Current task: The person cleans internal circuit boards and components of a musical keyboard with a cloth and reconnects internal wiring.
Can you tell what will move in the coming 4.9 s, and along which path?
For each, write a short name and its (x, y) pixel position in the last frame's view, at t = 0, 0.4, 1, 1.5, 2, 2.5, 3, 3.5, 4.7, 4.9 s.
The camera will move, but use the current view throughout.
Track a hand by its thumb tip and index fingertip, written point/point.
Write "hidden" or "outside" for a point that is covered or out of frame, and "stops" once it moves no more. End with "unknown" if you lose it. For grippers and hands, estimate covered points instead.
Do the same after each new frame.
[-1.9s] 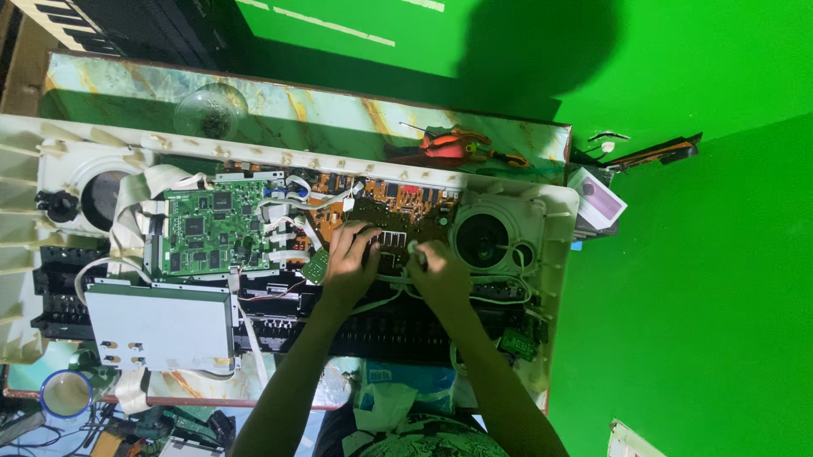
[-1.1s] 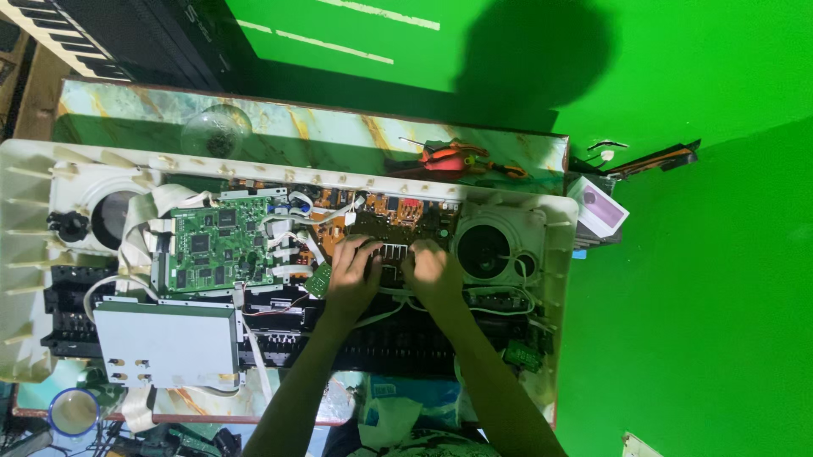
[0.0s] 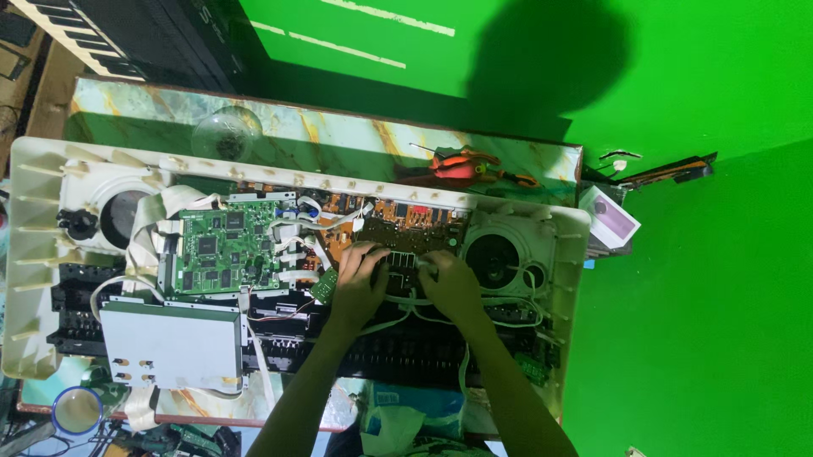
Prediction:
small white cleaning cloth: (420, 261) (414, 269) (402, 258) (386, 252) (392, 262) (404, 257) (404, 256) (379, 252) (385, 255) (405, 254)
left hand: (385, 267)/(386, 251) (384, 267)/(384, 250) (370, 261)/(377, 244) (364, 263)/(372, 241) (366, 261)/(373, 244) (368, 260)/(370, 244) (368, 259)/(371, 246) (368, 260)/(371, 247) (360, 265)/(366, 245) (361, 262)/(367, 244)
right hand: (423, 271)/(424, 258) (414, 275)/(418, 270) (402, 264)/(399, 253) (390, 260)/(389, 245) (388, 264)/(390, 252) (408, 265)/(410, 253) (402, 270)/(402, 255) (382, 262)/(383, 252) (386, 257)/(385, 249) (406, 261)/(404, 251)

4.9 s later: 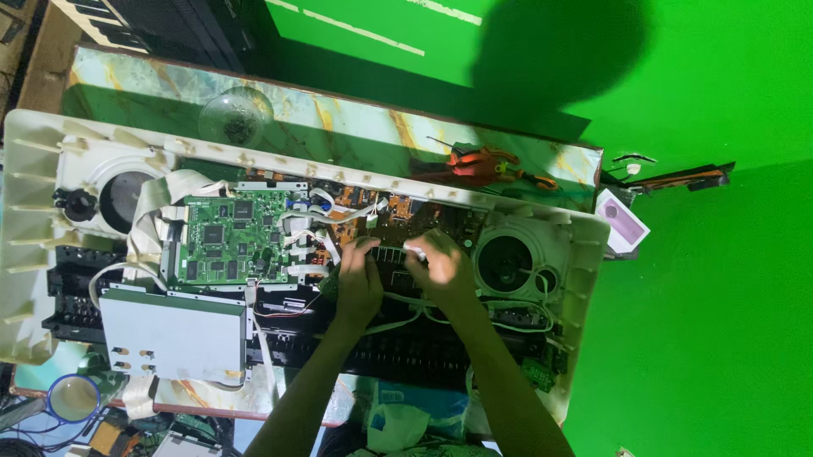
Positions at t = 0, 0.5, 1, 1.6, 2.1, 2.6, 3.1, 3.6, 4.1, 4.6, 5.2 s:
small white cleaning cloth: (414, 253) (398, 257) (409, 255) (408, 253) (416, 249) (419, 249) (424, 249) (434, 256) (437, 261) (428, 263) (415, 254)
left hand: (369, 258)/(375, 241) (371, 259)/(377, 242) (374, 259)/(377, 243) (391, 268)/(395, 252) (393, 267)/(396, 250) (391, 266)/(393, 247) (396, 270)/(399, 251) (397, 270)/(400, 250) (398, 271)/(400, 251) (390, 270)/(396, 250) (372, 270)/(384, 242)
right hand: (415, 260)/(414, 249) (395, 264)/(396, 253) (414, 262)/(411, 257) (412, 262)/(411, 252) (417, 261)/(417, 251) (422, 258)/(421, 249) (425, 263)/(425, 241) (434, 260)/(435, 249) (433, 260)/(440, 259) (427, 264)/(426, 261) (413, 262)/(414, 253)

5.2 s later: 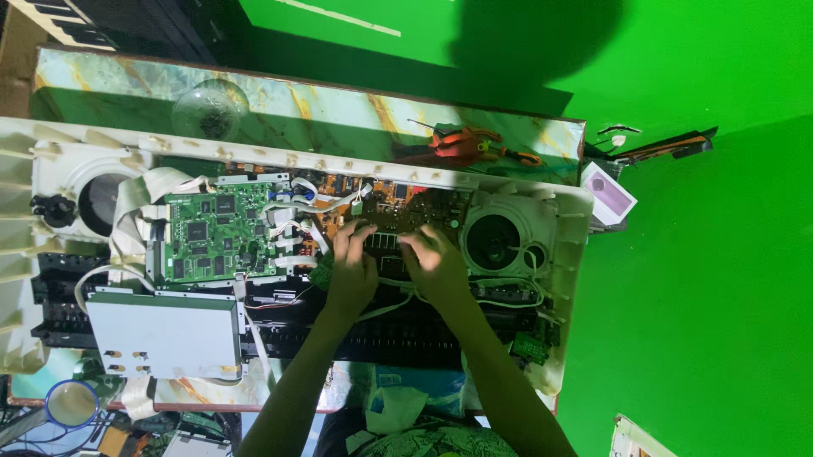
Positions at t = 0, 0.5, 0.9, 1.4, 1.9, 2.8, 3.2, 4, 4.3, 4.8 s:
small white cleaning cloth: (405, 239) (389, 250) (389, 244) (393, 242) (388, 247) (361, 246) (365, 236) (374, 234) stops
left hand: (362, 258)/(372, 229) (378, 262)/(376, 245) (373, 259)/(368, 242) (376, 267)/(371, 246) (370, 260)/(365, 240) (359, 256)/(362, 237) (350, 242)/(352, 229) (356, 237)/(353, 227) stops
right hand: (404, 247)/(404, 238) (389, 255)/(389, 246) (400, 250)/(388, 239) (400, 246)/(393, 236) (396, 250)/(388, 241) (368, 254)/(370, 243) (371, 250)/(373, 234) (379, 245)/(378, 229) stops

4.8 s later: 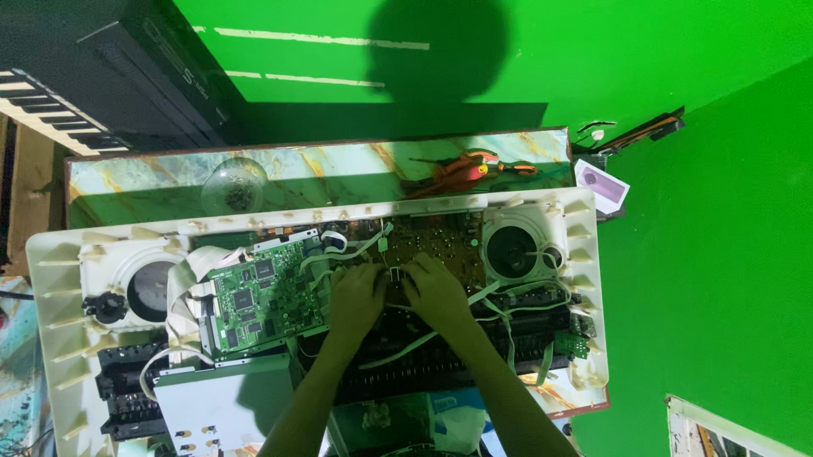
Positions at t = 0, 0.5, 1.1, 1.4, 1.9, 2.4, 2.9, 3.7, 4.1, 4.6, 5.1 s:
small white cleaning cloth: (401, 272) (400, 274) (401, 273) (401, 272) (401, 273) (393, 255) (394, 237) (390, 229) (388, 230) (393, 229) hidden
left hand: (385, 279)/(383, 268) (388, 286)/(384, 275) (387, 283)/(385, 273) (383, 276)/(382, 268) (385, 280)/(381, 272) (385, 268)/(387, 258) (375, 257)/(376, 246) (378, 245)/(374, 238) (383, 249)/(375, 238) (381, 253)/(376, 240) (388, 263)/(389, 258)
right hand: (406, 282)/(404, 269) (404, 281)/(404, 269) (406, 281)/(405, 271) (406, 282)/(404, 270) (405, 281)/(404, 269) (398, 267)/(399, 253) (406, 255)/(401, 250) (395, 235)/(398, 232) (398, 239)/(400, 238) (395, 243)/(405, 241) (430, 255)/(428, 254)

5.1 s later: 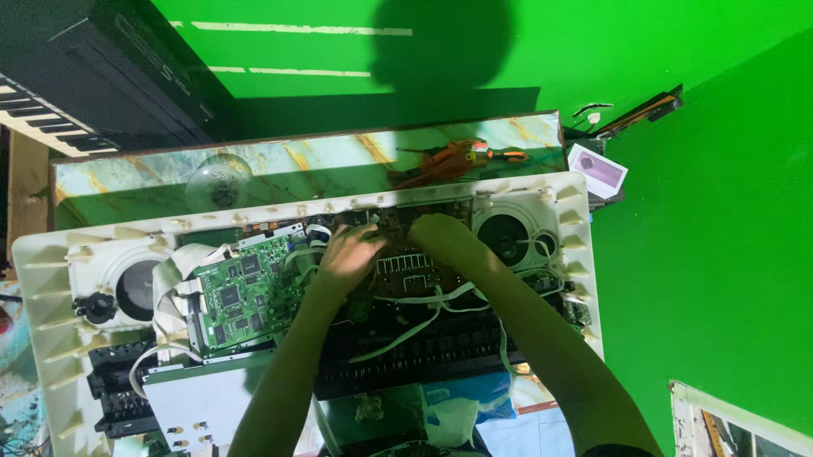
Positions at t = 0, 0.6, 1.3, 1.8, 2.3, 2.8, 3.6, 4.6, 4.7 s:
left hand: (380, 252)/(381, 248) (375, 250)/(383, 239) (396, 247)/(392, 235) (408, 263)/(404, 242) (432, 275)/(432, 254) (440, 277)/(436, 261) (442, 282)/(441, 264) (454, 277)/(457, 263) (456, 277)/(458, 262)
right hand: (422, 244)/(420, 243) (419, 238)/(418, 239) (415, 245)/(417, 243) (438, 263)/(437, 258) (445, 265)/(446, 258) (447, 272)/(449, 265) (467, 269)/(469, 266) (474, 276)/(476, 269) (471, 266)/(479, 263)

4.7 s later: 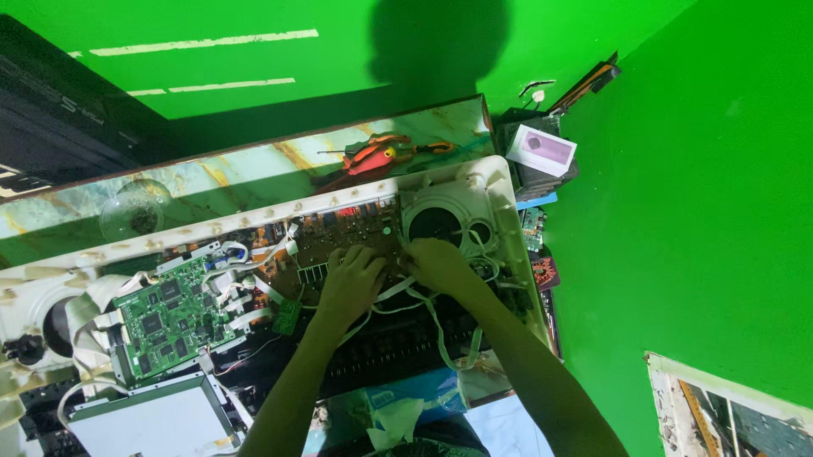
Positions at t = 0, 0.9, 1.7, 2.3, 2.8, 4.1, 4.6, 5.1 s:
small white cleaning cloth: (403, 259) (401, 249) (392, 225) (393, 221) (389, 204) stops
left hand: (382, 276)/(382, 261) (390, 267)/(389, 250) (378, 231)/(376, 223) (386, 228)/(380, 220) (377, 219)/(376, 202) (368, 217)/(370, 205) (375, 214)/(374, 197) (379, 216)/(376, 202)
right hand: (401, 263)/(410, 259) (403, 258)/(404, 249) (395, 226)/(399, 220) (395, 224)/(398, 215) (396, 214)/(395, 205) (397, 216)/(395, 206) (394, 213)/(396, 206) (401, 209)/(402, 204)

